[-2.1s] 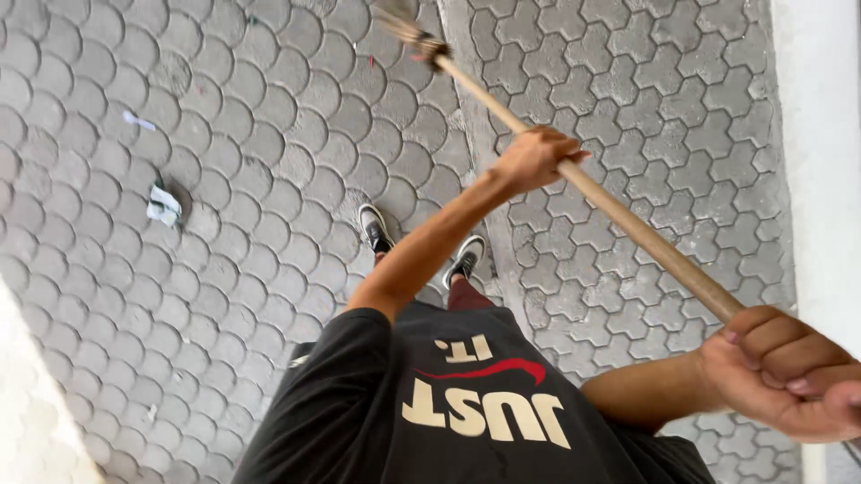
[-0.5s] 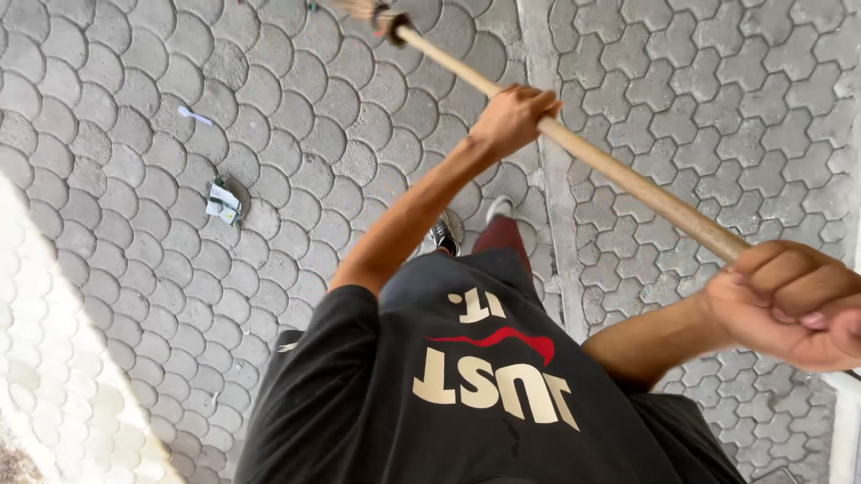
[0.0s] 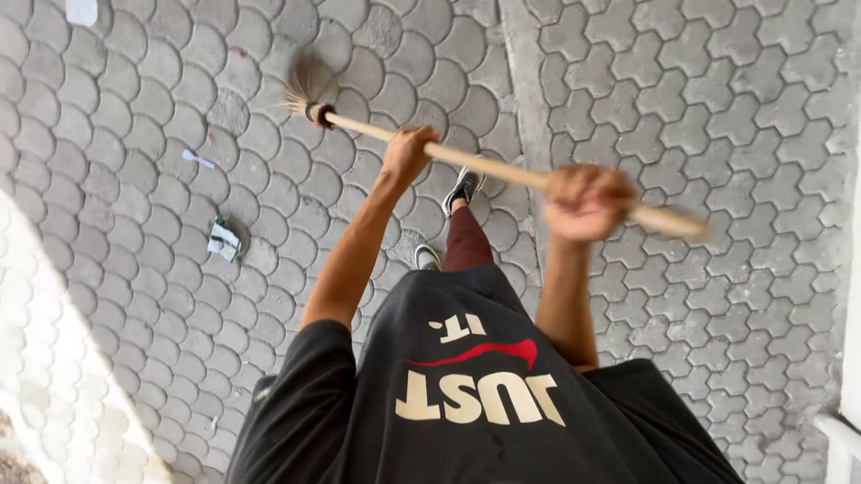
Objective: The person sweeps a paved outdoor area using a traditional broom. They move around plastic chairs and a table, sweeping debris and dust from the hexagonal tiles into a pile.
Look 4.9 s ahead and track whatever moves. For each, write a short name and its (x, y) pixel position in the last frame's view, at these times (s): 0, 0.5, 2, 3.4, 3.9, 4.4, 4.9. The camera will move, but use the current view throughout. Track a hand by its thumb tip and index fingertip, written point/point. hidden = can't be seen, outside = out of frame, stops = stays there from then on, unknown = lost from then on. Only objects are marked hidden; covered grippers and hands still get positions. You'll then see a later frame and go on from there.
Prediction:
wooden-handled straw broom: (455, 157) (664, 70) outside (497, 2) outside outside outside
left hand: (436, 141)/(434, 146) (642, 74)/(636, 77) outside (490, 10)/(494, 24) outside outside outside
right hand: (611, 200)/(601, 208) outside outside (665, 30)/(661, 36) outside outside outside

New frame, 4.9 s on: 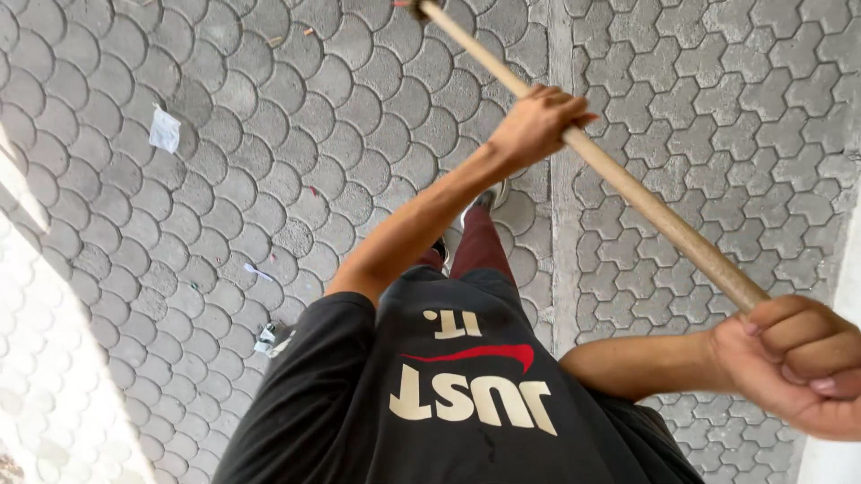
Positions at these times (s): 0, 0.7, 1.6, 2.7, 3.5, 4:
wooden-handled straw broom: (581, 141) (598, 44) outside outside outside outside
left hand: (584, 116)/(570, 121) (551, 50)/(558, 42) outside outside outside outside
right hand: outside/(823, 382) outside outside outside outside outside

